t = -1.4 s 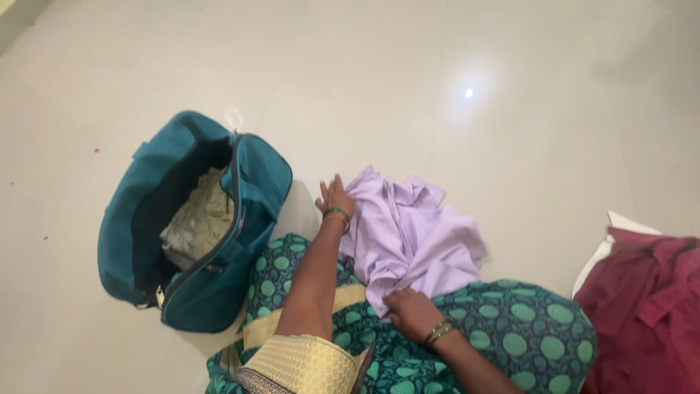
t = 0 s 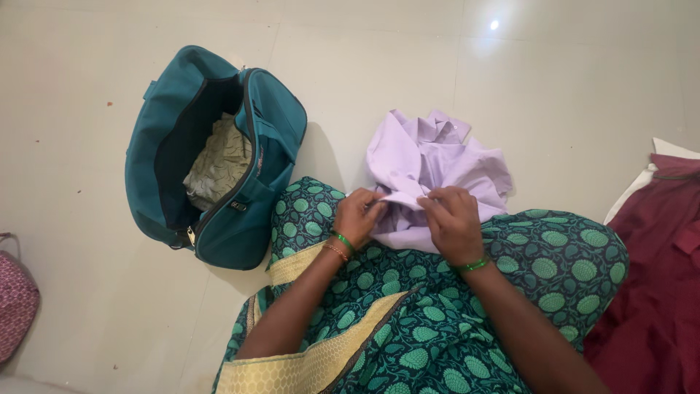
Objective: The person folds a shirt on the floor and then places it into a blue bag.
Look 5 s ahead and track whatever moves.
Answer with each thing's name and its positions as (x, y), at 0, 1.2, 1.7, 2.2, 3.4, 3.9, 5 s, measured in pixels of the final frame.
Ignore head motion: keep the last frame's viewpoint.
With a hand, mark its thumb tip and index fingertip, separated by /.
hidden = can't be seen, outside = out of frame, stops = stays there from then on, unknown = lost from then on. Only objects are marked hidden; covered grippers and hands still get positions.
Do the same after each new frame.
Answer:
lavender shirt: (435, 177) (442, 178) (444, 178) (439, 175) (442, 181) (436, 178) (491, 36)
left hand: (383, 207)/(377, 191) (408, 205)/(412, 199) (382, 201)/(380, 189) (409, 202)/(409, 190) (385, 181)/(390, 159) (351, 184)/(360, 166) outside
right hand: (429, 212)/(423, 202) (427, 229)/(441, 205) (462, 196)/(465, 188) (456, 193)/(450, 180) (444, 232)/(452, 230) (443, 228)/(430, 215) outside

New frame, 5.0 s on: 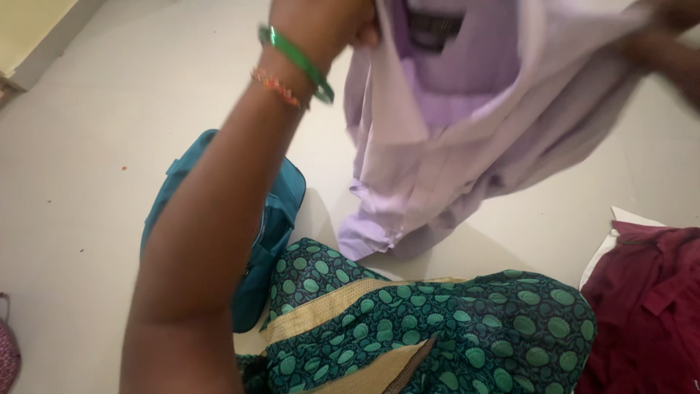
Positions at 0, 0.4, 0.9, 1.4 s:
lavender shirt: (465, 120) (415, 176) (402, 185) (417, 222)
left hand: (373, 6)/(365, 19) (368, 76)/(393, 58) (358, 98)/(383, 81) (321, 195)/(340, 176)
right hand: (577, 79)/(584, 60) (460, 225)/(483, 181) (437, 217)/(470, 194) (526, 167)/(523, 163)

